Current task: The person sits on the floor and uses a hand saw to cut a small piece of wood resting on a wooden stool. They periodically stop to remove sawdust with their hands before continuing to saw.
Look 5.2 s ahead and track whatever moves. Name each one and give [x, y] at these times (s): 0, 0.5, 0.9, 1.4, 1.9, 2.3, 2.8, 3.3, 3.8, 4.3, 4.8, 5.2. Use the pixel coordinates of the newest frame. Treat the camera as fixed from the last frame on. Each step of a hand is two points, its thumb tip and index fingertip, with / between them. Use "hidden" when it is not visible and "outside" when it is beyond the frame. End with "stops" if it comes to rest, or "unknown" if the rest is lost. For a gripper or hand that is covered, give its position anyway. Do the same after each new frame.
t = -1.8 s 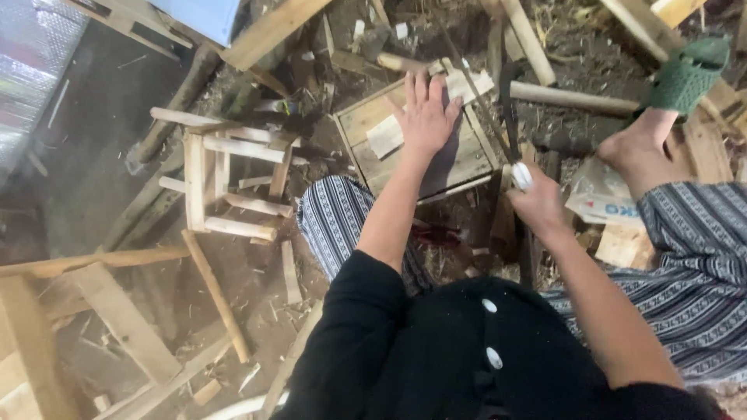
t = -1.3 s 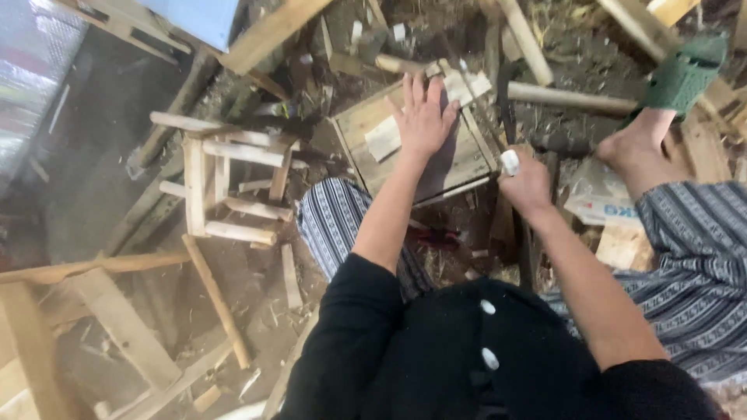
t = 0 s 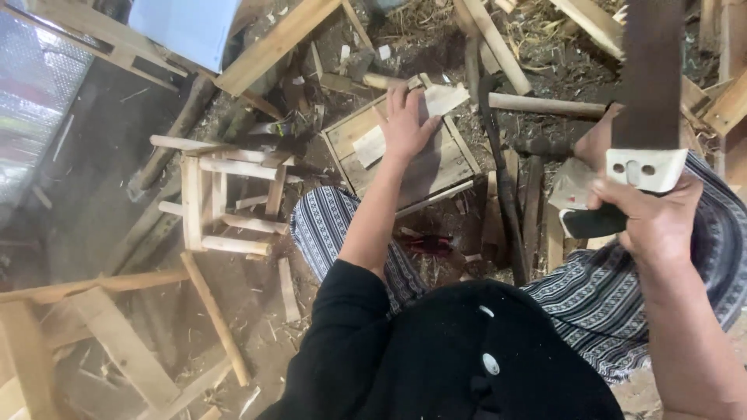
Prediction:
hand saw with black and white handle: [645, 117] [635, 115] [620, 117] [589, 120] [493, 119] [466, 120] [470, 127] [481, 154] [477, 138] [477, 136] [472, 133] [467, 122]
short pale wooden slat: [411, 123] [418, 123] [426, 118] [409, 122] stops
left hand: [438, 118]/[421, 92] [426, 122]/[419, 109] [417, 131]/[431, 113] [417, 132]/[432, 99] [431, 101]/[418, 99] stops
right hand: [603, 185]/[622, 167] [589, 181]/[604, 150] [578, 183]/[595, 154] [561, 187]/[575, 167] [502, 205]/[521, 184] [489, 202]/[502, 179] [492, 207]/[506, 184] [503, 232]/[514, 210] [503, 217]/[513, 196] [501, 215]/[512, 193] [496, 210]/[506, 189] [488, 197]/[501, 174]

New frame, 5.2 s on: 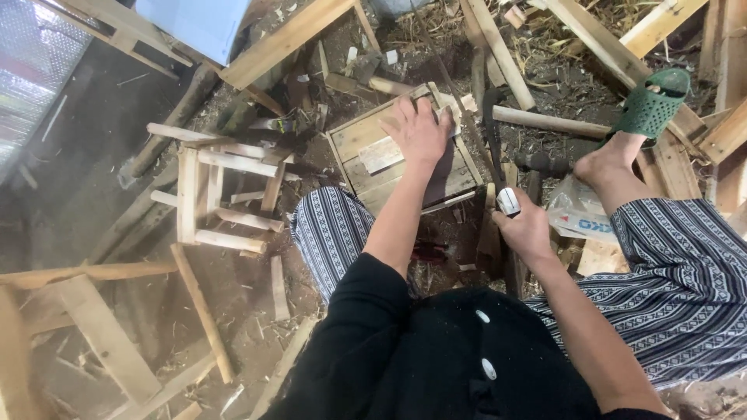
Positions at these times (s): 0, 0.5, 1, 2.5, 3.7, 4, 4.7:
hand saw with black and white handle: [475, 135] [473, 134] [476, 141] [477, 136] [480, 139] [491, 160] [494, 166]
right hand: [492, 211]/[505, 190] [490, 212]/[502, 196] [492, 219]/[503, 198] [495, 214]/[504, 193] [499, 216]/[507, 194] [515, 236]/[523, 213] [517, 241]/[526, 217]

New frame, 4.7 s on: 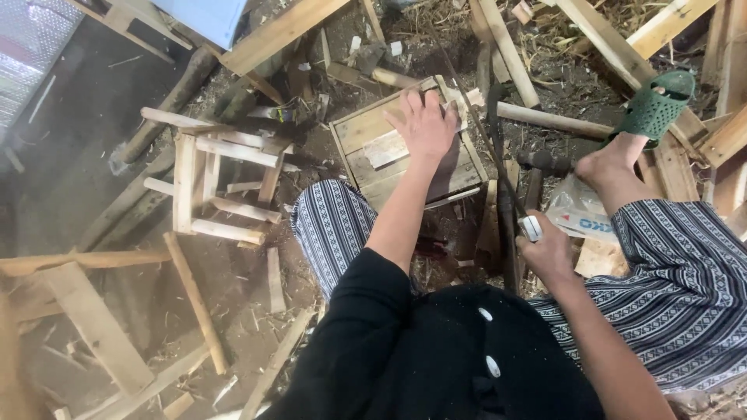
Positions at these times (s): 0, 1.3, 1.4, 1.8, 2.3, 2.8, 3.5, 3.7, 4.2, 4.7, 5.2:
hand saw with black and white handle: [495, 163] [493, 157] [489, 142] [498, 170] [487, 133] [495, 158] [485, 134] [487, 140] [500, 176] [481, 131] [502, 179]
right hand: [515, 239]/[524, 215] [515, 234]/[522, 211] [511, 218]/[517, 196] [518, 245]/[527, 221] [508, 208]/[514, 188] [516, 234]/[522, 211] [507, 210]/[513, 190] [507, 214]/[512, 194] [532, 255]/[528, 232] [514, 204]/[513, 178] [530, 257]/[532, 232]

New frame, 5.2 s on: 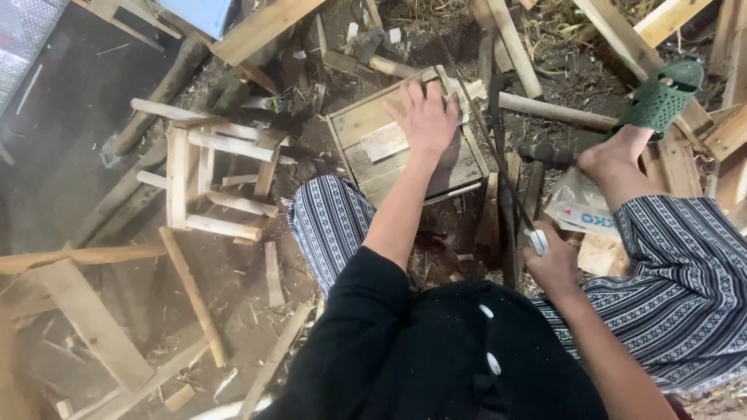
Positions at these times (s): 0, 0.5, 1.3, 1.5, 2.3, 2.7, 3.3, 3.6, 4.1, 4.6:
hand saw with black and white handle: [502, 173] [486, 132] [480, 121] [497, 159] [494, 159] [483, 125] [500, 172] [479, 121] [495, 164] [496, 168]
right hand: [531, 252]/[532, 226] [504, 208]/[509, 185] [512, 198]/[511, 177] [528, 238]/[530, 208] [525, 238]/[526, 207] [514, 197]/[512, 177] [532, 253]/[527, 231] [498, 192]/[502, 177] [512, 241]/[518, 217] [514, 246]/[520, 222]

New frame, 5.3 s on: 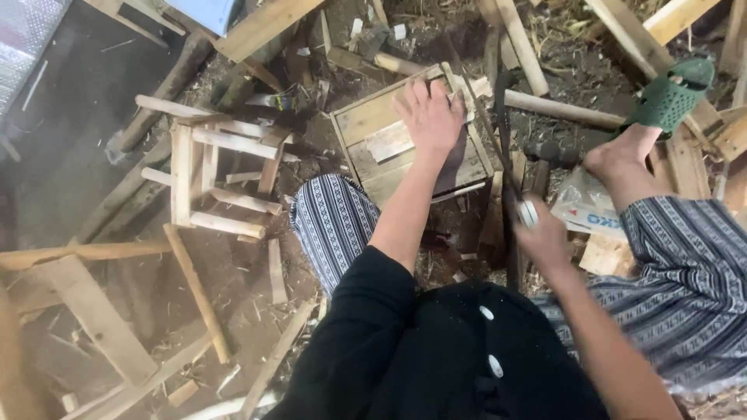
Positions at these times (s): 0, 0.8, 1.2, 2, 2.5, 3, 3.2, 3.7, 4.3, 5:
hand saw with black and white handle: [496, 149] [505, 170] [491, 120] [560, 142] [551, 139] [550, 303] stops
short pale wooden slat: [426, 118] [427, 119] [430, 122] [425, 121] [431, 109] [449, 165] [443, 193] [431, 207] [436, 209] [457, 180]
left hand: [459, 94]/[441, 94] [459, 97]/[441, 96] [464, 100]/[445, 98] [460, 130]/[438, 99] [446, 108]/[449, 82] [457, 146]/[465, 135] [452, 155]/[483, 153] [438, 166]/[459, 154] [447, 182]/[462, 162] [451, 214]/[472, 193]
right hand: [516, 221]/[517, 200] [532, 250]/[529, 221] [503, 193]/[508, 180] [540, 197]/[553, 184] [528, 203]/[547, 184] [514, 143]/[508, 100] [485, 146]/[485, 107] [466, 140]/[471, 115] [489, 117]/[482, 127] [531, 77]/[520, 92]

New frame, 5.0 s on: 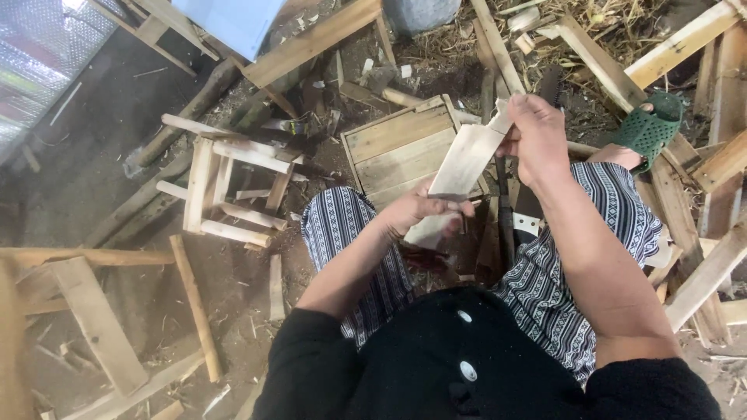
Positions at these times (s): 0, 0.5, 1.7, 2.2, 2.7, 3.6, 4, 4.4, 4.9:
short pale wooden slat: [453, 182] [456, 179] [460, 188] [442, 174] [442, 167] [440, 173] [451, 181] stops
left hand: [448, 206]/[467, 191] [437, 205]/[448, 198] [445, 213]/[446, 211] [435, 193]/[456, 156] [434, 185]/[447, 150] [447, 193]/[459, 183] [450, 206]/[467, 189] [451, 207]/[462, 199] [449, 203]/[459, 199]
right hand: [517, 98]/[508, 111] [486, 132]/[482, 139] [482, 142]/[479, 146] [480, 134]/[505, 131] [501, 114]/[503, 134] [500, 111]/[490, 143] [525, 120]/[529, 88] [492, 144]/[490, 125] [486, 145]/[481, 125]

